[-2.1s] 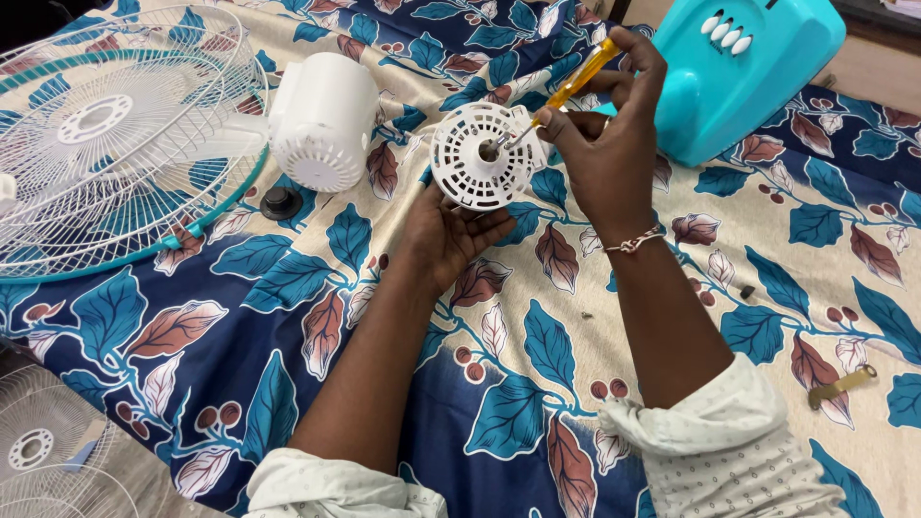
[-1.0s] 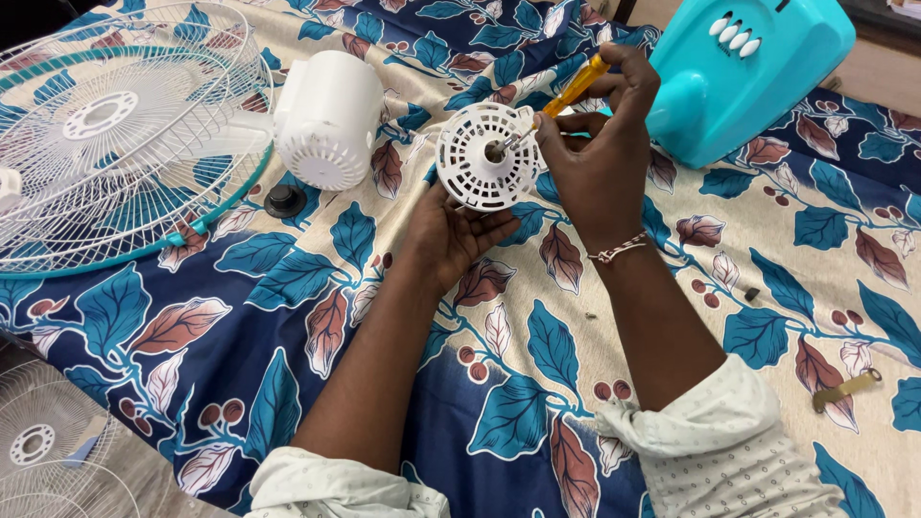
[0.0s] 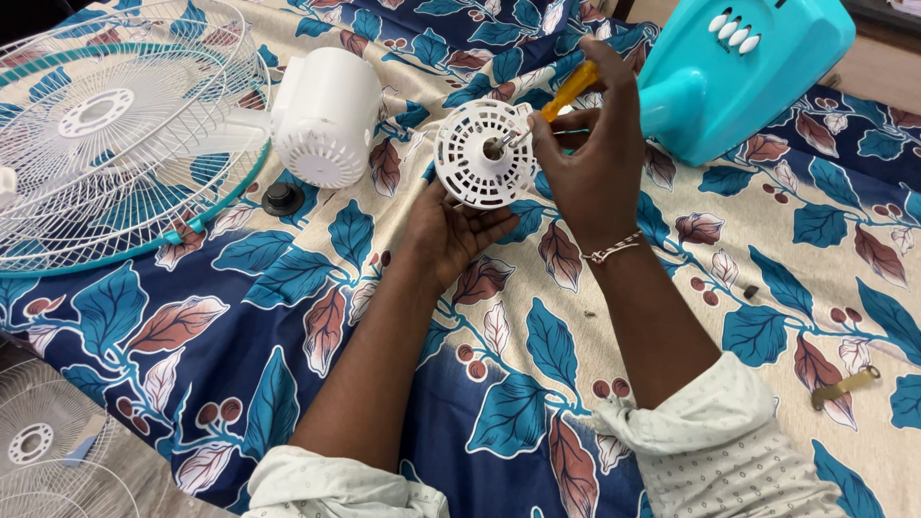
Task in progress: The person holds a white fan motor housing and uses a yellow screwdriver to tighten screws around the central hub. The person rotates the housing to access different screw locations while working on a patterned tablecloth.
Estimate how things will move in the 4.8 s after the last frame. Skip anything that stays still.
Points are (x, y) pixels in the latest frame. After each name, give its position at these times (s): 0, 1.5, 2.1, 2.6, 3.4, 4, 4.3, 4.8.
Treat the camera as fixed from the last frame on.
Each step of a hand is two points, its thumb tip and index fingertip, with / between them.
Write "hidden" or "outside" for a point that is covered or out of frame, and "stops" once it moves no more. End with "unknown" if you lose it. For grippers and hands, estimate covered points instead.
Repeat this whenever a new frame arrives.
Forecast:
yellow screwdriver: (561, 98) (557, 102) (557, 108) (560, 107) (561, 109) (556, 109) (553, 112) (548, 117)
right hand: (531, 122)/(589, 51) (536, 114)/(575, 54) (535, 116)/(557, 72) (540, 112)/(573, 60) (531, 115)/(570, 75) (531, 115)/(560, 65) (531, 120)/(554, 59) (524, 123)/(535, 78)

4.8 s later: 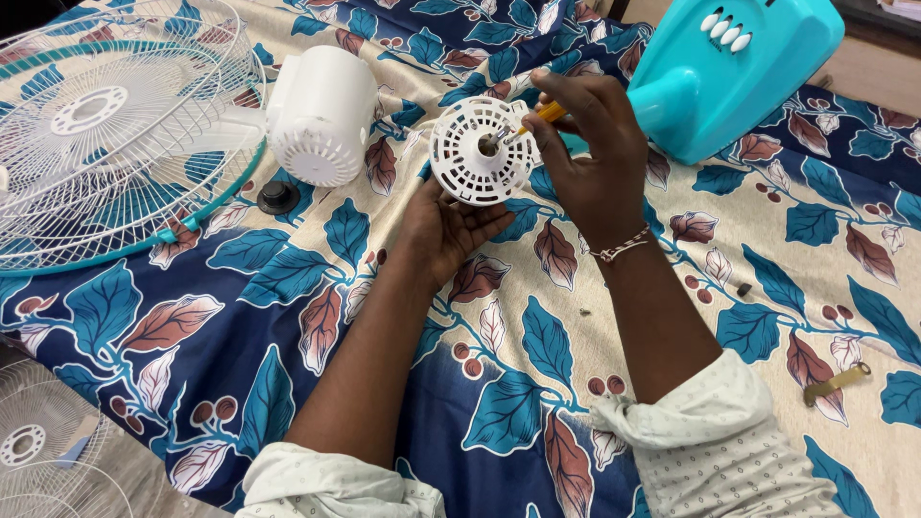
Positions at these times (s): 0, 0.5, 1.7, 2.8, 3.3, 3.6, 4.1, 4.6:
yellow screwdriver: (547, 114) (546, 121) (544, 110) (546, 106) (535, 96) (534, 89) (526, 94) (525, 85)
right hand: (523, 119)/(534, 74) (523, 130)/(526, 75) (535, 109)/(548, 39) (522, 108)/(545, 72) (528, 73)/(546, 7) (507, 69)/(522, 11) (511, 84)/(523, 24) (499, 78)/(522, 24)

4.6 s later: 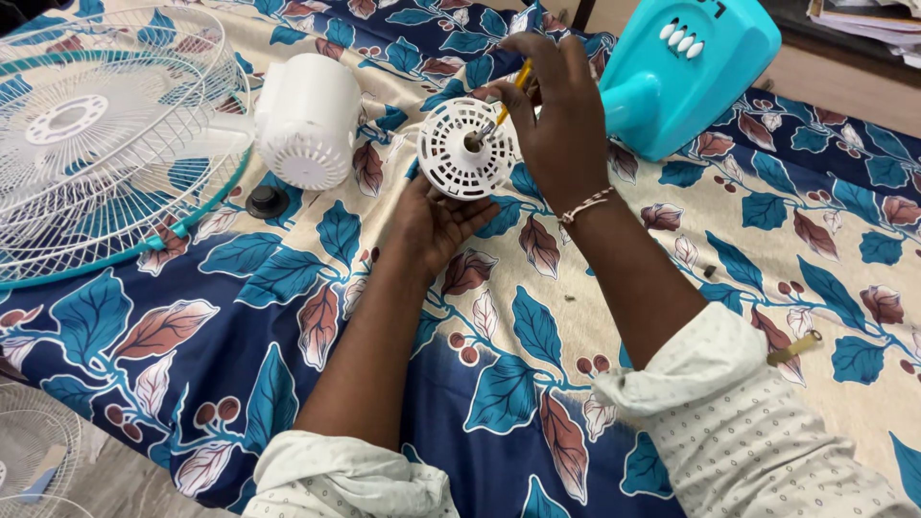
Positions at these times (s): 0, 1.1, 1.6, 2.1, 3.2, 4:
yellow screwdriver: (512, 91) (508, 88) (503, 83) (502, 90) (513, 93) (568, 217)
left hand: (436, 167)/(473, 171) (431, 162)/(473, 172) (433, 174)/(421, 155) (478, 188)/(420, 121) (465, 185)/(426, 128) (466, 192)/(432, 135)
right hand: (488, 85)/(509, 38) (483, 88)/(502, 65) (485, 76)/(492, 37) (493, 77)/(487, 40) (489, 82)/(520, 67) (569, 218)/(575, 207)

